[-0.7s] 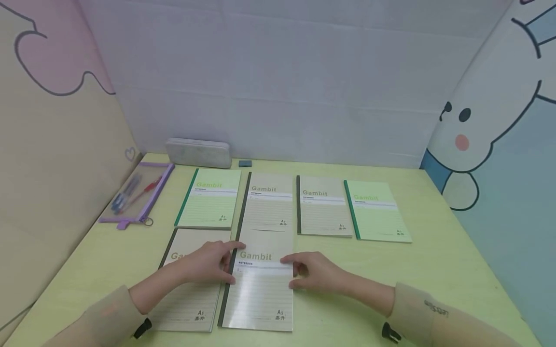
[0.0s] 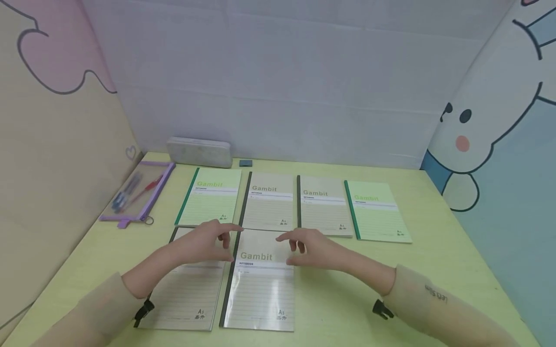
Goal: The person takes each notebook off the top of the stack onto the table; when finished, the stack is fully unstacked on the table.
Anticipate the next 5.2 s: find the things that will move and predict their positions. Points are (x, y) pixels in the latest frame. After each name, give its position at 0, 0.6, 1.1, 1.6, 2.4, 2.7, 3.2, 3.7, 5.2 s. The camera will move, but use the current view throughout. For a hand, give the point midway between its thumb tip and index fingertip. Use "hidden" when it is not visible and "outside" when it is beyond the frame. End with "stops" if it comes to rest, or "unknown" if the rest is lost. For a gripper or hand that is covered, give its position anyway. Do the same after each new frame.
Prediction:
green Gambit notebook: (211, 196) (211, 196) (211, 196) (211, 196) (211, 196) (212, 194) (222, 182) (242, 170) (331, 233)
left hand: (237, 245) (213, 200) (194, 191) (190, 194) (190, 196) (192, 193) (198, 179) (215, 166) (299, 219)
right hand: (281, 252) (257, 214) (236, 203) (230, 206) (228, 209) (229, 207) (239, 190) (259, 170) (351, 225)

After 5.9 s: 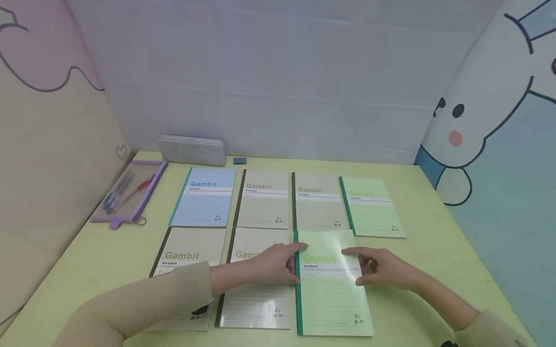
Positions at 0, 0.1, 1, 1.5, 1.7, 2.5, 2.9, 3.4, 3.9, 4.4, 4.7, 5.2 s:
blue Gambit notebook: (205, 196) (205, 196) (205, 196) (205, 196) (205, 196) (205, 196) (205, 196) (205, 198) (204, 191) (207, 174) (216, 167) (242, 146)
left hand: (303, 263) (303, 264) (291, 239) (244, 206) (223, 196) (191, 194) (190, 196) (191, 195) (184, 182) (188, 165) (201, 157) (223, 141)
right hand: (347, 267) (346, 268) (333, 243) (299, 214) (283, 200) (229, 205) (223, 210) (222, 208) (224, 200) (227, 188) (235, 173) (264, 153)

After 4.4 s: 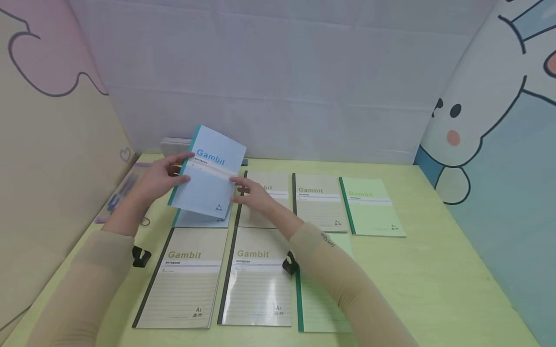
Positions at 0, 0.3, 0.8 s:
blue Gambit notebook: (208, 173) (217, 166) (243, 145)
left hand: (190, 166) (203, 158) (224, 142)
right hand: (228, 188) (236, 173) (264, 153)

